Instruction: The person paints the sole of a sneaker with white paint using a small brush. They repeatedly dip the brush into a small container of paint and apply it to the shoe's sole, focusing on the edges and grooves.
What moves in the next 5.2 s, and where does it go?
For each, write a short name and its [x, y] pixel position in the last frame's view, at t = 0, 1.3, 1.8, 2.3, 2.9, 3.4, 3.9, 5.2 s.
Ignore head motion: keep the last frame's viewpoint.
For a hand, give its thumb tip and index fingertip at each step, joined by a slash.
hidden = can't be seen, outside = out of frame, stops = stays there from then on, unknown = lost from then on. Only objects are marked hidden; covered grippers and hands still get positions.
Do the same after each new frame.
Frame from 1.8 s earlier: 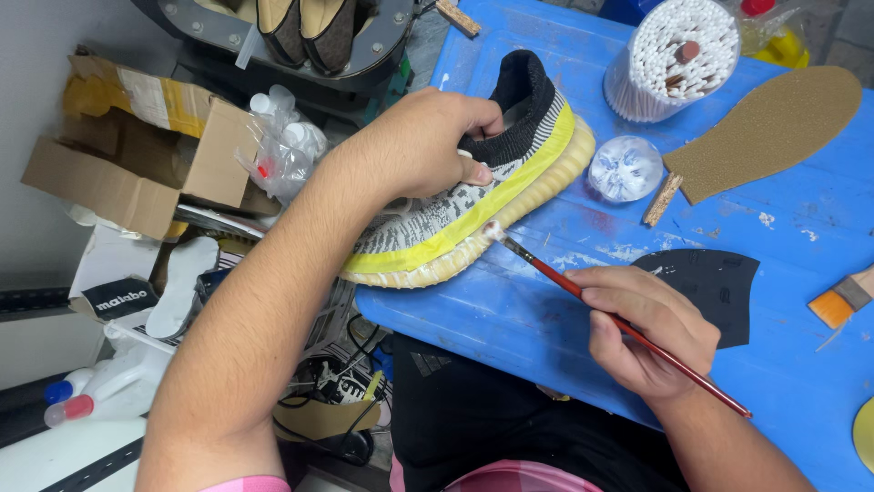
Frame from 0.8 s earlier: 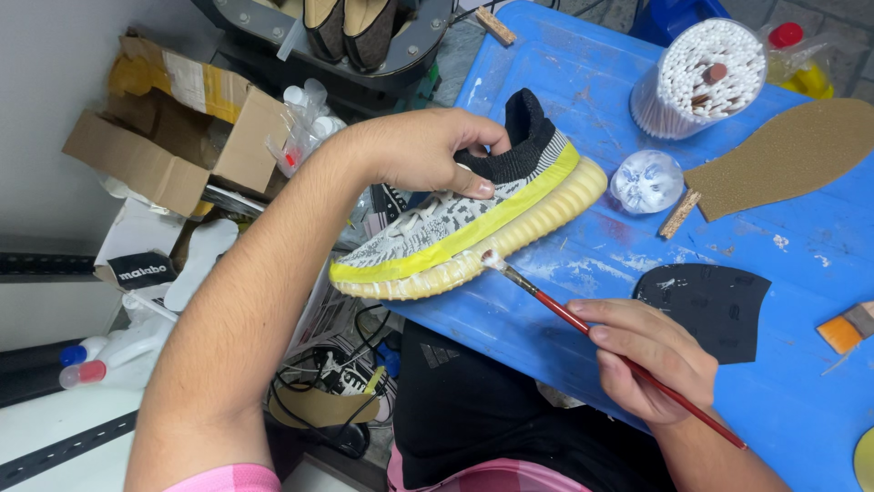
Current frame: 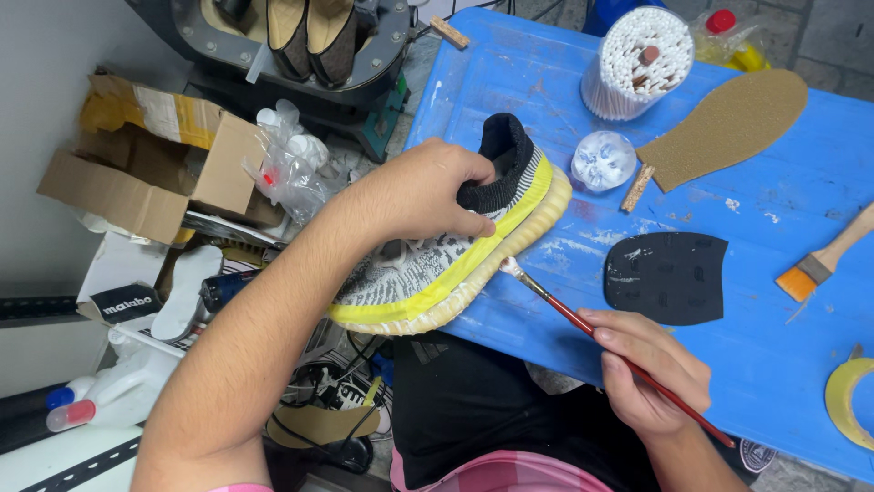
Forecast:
grey knit sneaker with yellow tape: [457, 246] [459, 232] [458, 232] [457, 229] [453, 232] [441, 239] [424, 220] [440, 224]
thin red-handled paintbrush: [617, 353] [612, 292] [622, 307] [620, 313] [653, 307] [667, 202] [661, 190] [727, 197]
left hand: [485, 235]/[487, 188] [490, 222]/[486, 185] [491, 220]/[487, 188] [490, 219]/[485, 191] [489, 218]/[491, 175] [471, 221]/[460, 190] [516, 266]/[506, 213] [488, 216]/[459, 175]
right hand: [608, 342]/[602, 327] [629, 290]/[601, 276] [635, 301]/[610, 287] [631, 307]/[606, 294] [663, 302]/[640, 287] [651, 187]/[641, 195] [646, 171]/[640, 180] [757, 189]/[727, 195]

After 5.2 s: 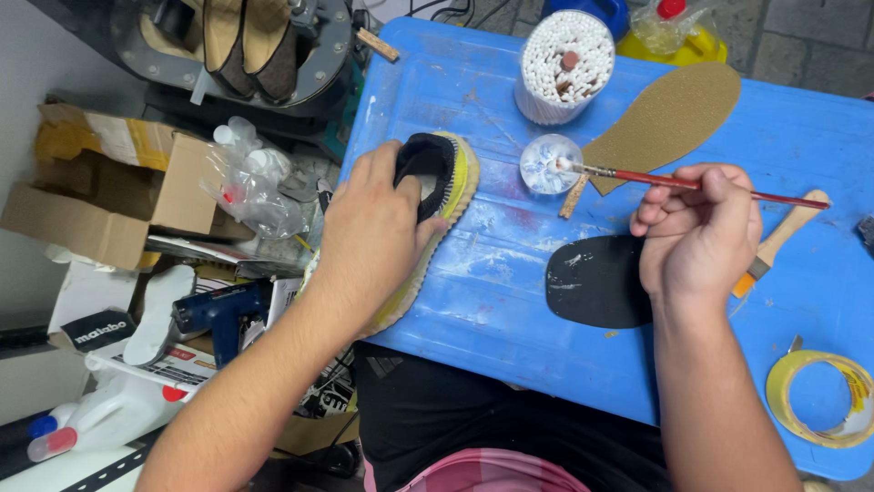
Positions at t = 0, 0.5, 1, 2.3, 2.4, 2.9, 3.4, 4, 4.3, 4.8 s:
thin red-handled paintbrush: [691, 184] [617, 268] [583, 285] [573, 290] [584, 293] [583, 292] [595, 283] [599, 256] [598, 247] [593, 229]
left hand: [446, 226]/[413, 187] [442, 205]/[402, 188] [440, 202]/[402, 185] [441, 200]/[403, 181] [440, 200]/[402, 181] [441, 199]/[401, 182] [438, 197]/[399, 180] [435, 196]/[396, 181] [436, 196]/[396, 179] [428, 193]/[389, 179]
right hand: [721, 175]/[691, 183] [617, 266]/[598, 255] [571, 277]/[557, 264] [558, 281]/[547, 266] [566, 278]/[553, 268] [569, 278]/[560, 265] [577, 265]/[567, 256] [599, 250]/[582, 242] [602, 242]/[577, 235] [596, 228]/[588, 216]

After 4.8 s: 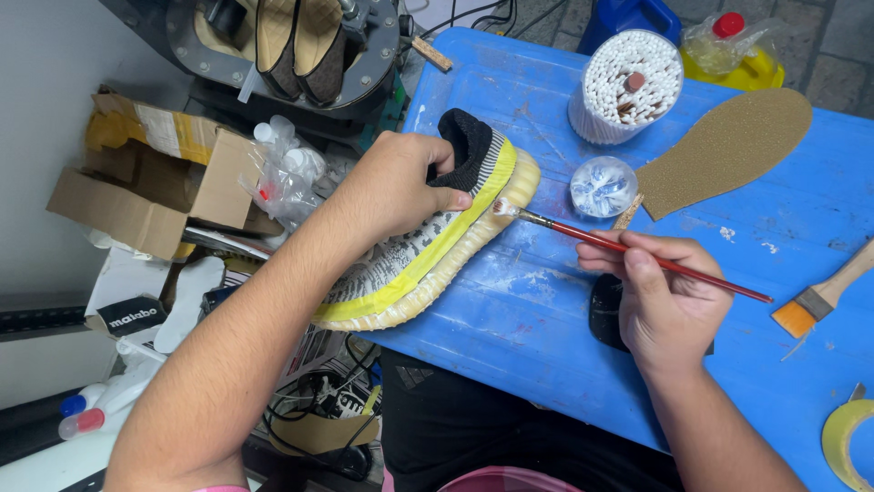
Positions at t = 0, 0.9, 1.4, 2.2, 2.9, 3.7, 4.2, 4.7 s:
grey knit sneaker with yellow tape: [429, 241] [427, 235] [427, 236] [427, 236] [427, 237] [427, 240] [424, 240] [412, 233]
thin red-handled paintbrush: [635, 253] [619, 247] [631, 265] [634, 271] [655, 263] [633, 262] [655, 276] [720, 251]
left hand: [467, 206]/[430, 189] [466, 201]/[428, 186] [468, 201]/[428, 185] [466, 201]/[427, 190] [467, 201]/[452, 180] [468, 204]/[460, 168] [466, 204]/[458, 173] [449, 211]/[451, 182]
right hand: [638, 252]/[630, 239] [623, 247]/[615, 238] [621, 257]/[621, 251] [617, 262]/[620, 256] [637, 251]/[640, 252] [626, 255]/[628, 253] [628, 255]/[637, 253] [729, 244]/[735, 251]

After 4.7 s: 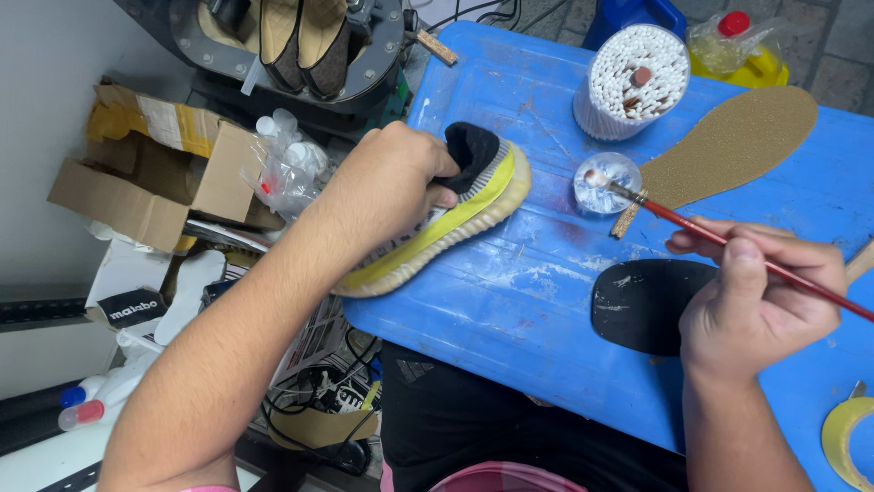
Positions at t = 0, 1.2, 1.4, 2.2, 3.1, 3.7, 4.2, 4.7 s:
grey knit sneaker with yellow tape: [417, 225] [386, 221] [387, 222] [408, 198] [398, 191] stops
thin red-handled paintbrush: [731, 246] [705, 224] [719, 222] [642, 285] [612, 298] [603, 305] [652, 278] [646, 256]
left hand: [454, 204]/[457, 174] [487, 223]/[463, 211] [487, 214]/[460, 209] [501, 152]/[473, 161] [496, 148]/[471, 156] stops
right hand: [740, 239]/[745, 246] [687, 207]/[684, 220] [710, 204]/[702, 221] [618, 284]/[621, 267] [584, 286]/[592, 276] [571, 294]/[587, 283] [636, 268]/[635, 260] [643, 242]/[637, 257]

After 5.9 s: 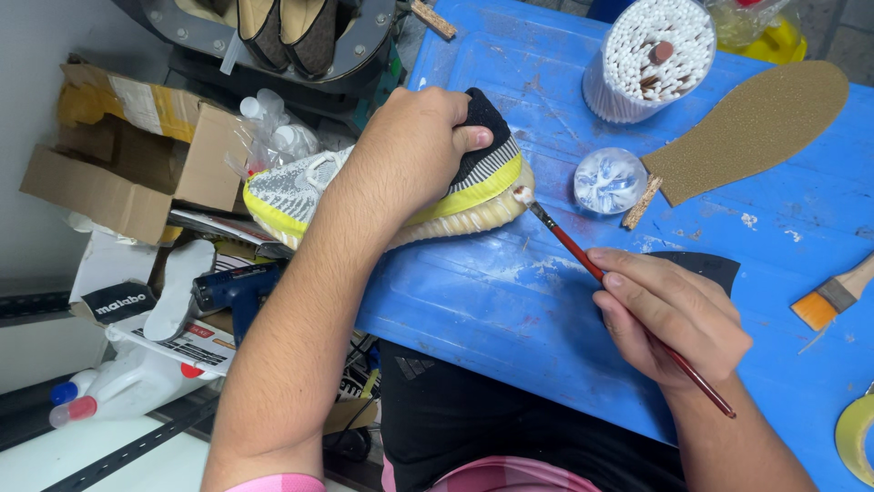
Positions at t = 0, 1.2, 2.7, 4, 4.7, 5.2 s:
grey knit sneaker with yellow tape: [391, 184] [396, 179] [391, 179] [397, 211] [460, 222] [467, 246]
thin red-handled paintbrush: [627, 303] [567, 328] [589, 347] [769, 241] [784, 204] [776, 211]
left hand: [492, 135]/[462, 137] [500, 132]/[473, 129] [490, 126]/[467, 118] [502, 203]/[474, 195] [565, 284]/[548, 267] [449, 383]/[458, 341]
right hand: [592, 280]/[610, 273] [524, 323]/[552, 304] [542, 351]/[568, 319] [852, 257]/[791, 257] [774, 191]/[752, 199] [762, 199]/[747, 206]

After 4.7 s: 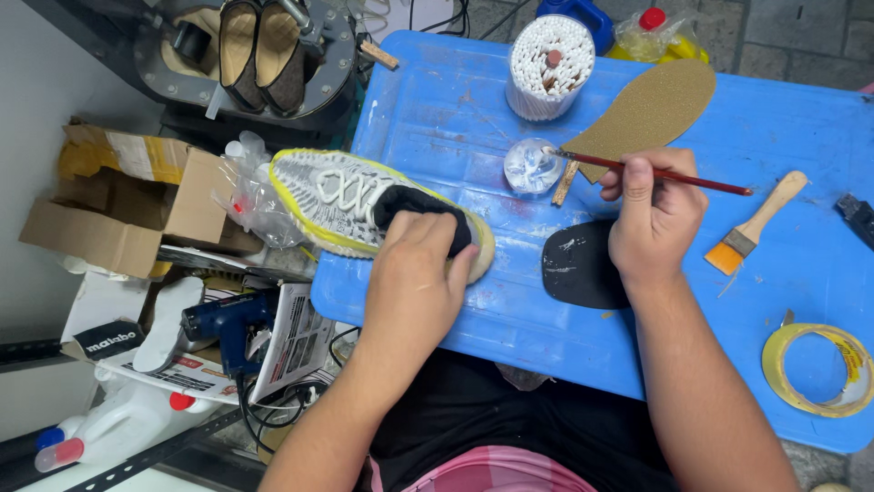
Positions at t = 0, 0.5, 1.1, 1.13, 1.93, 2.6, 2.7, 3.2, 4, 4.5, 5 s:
grey knit sneaker with yellow tape: [382, 212] [385, 229] [384, 226] [385, 226] [352, 234] stops
thin red-handled paintbrush: [649, 171] [639, 177] [650, 186] [653, 186] [625, 148] [620, 169] [608, 171] [639, 170] [631, 174] stops
small clear cup of white paint: [533, 167] [533, 167] [533, 167] [533, 167] [533, 167] [517, 178] [518, 177] [520, 176] stops
left hand: [473, 254]/[455, 241] [377, 346]/[381, 310] [335, 314]/[312, 301] [332, 313]/[309, 299] [536, 214]/[478, 123] [540, 204]/[475, 123] [539, 205]/[477, 121] [538, 208]/[483, 120] [541, 209]/[490, 121] [537, 196]/[496, 121] [540, 201]/[497, 122]
right hand: [637, 161]/[628, 170] [625, 167]/[621, 176] [638, 175]/[630, 181] [638, 175]/[631, 182] [596, 143]/[597, 159] [597, 160]/[597, 167] [581, 164]/[581, 173] [619, 159]/[612, 164] [600, 163]/[595, 175] [600, 167]/[605, 180] [608, 166]/[601, 180]

